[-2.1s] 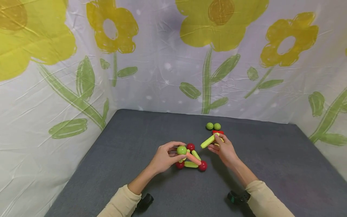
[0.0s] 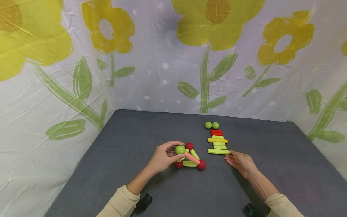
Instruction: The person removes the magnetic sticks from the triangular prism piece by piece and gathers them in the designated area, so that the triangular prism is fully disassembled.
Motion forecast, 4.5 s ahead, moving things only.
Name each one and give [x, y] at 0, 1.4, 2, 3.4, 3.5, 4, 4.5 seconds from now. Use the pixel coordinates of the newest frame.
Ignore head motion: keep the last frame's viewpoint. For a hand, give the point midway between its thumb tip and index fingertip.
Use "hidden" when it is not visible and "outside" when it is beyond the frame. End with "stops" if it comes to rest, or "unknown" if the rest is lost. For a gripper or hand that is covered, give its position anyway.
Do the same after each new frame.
right hand: [225, 151] [215, 147] [203, 144] [192, 144] [192, 142] [184, 139] [173, 148]

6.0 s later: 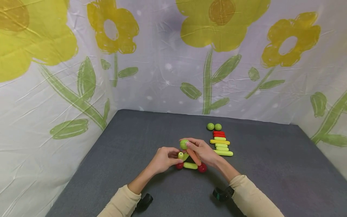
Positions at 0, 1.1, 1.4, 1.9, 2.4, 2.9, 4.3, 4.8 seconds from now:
green magnetic ball: [184, 144] [187, 142] [191, 139] [203, 134] [220, 131] [231, 128] [225, 128] [225, 128]
long pink magnetic stick: [194, 157] [194, 157] [194, 157] [192, 160] [186, 160] stops
short lime-green magnetic stick: [181, 156] [181, 156] [180, 157] [180, 158] [174, 157] stops
left hand: [179, 157] [179, 157] [179, 157] [179, 159] [173, 158] [171, 160] stops
right hand: [179, 141] [182, 139] [187, 135] [199, 131] [217, 128] [228, 125] [222, 126] [230, 122]

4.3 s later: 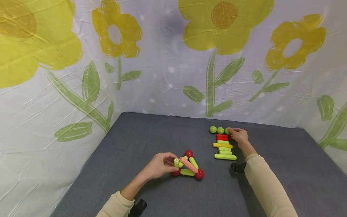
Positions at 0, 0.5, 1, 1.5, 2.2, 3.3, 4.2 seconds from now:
long pink magnetic stick: [188, 165] [188, 165] [188, 165] [188, 165] [189, 163] [196, 154] [224, 157]
right hand: [226, 128] [234, 125] [217, 133] [193, 155] [184, 166] [190, 155] [221, 148]

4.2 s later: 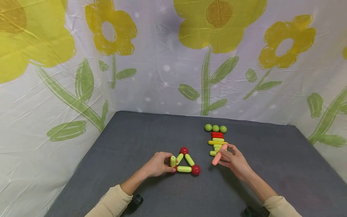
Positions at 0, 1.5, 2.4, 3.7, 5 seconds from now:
short lime-green magnetic stick: [173, 162] [173, 162] [173, 162] [174, 162] [183, 159]
right hand: [217, 146] [226, 159] [220, 158] [172, 155] [179, 151]

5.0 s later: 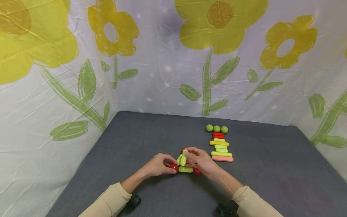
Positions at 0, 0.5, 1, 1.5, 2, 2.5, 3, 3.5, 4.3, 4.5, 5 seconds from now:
short lime-green magnetic stick: [184, 159] [204, 153] [218, 159] [222, 163] stops
right hand: [180, 151] [202, 148] [217, 153] [221, 159] [224, 162] [226, 163] [226, 163] [219, 157] [197, 160] [196, 161] [191, 163]

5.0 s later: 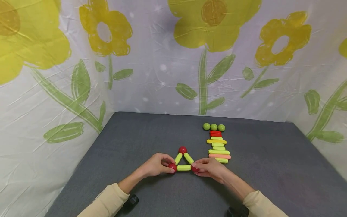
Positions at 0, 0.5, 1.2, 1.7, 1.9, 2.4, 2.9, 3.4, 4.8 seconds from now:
red magnetic ball: [195, 168] [196, 168] [196, 170] [196, 167] [196, 167] [200, 166] [211, 154] [221, 142] [230, 130]
right hand: [188, 163] [189, 163] [189, 164] [188, 163] [188, 163] [193, 161] [205, 149] [216, 139] [226, 127]

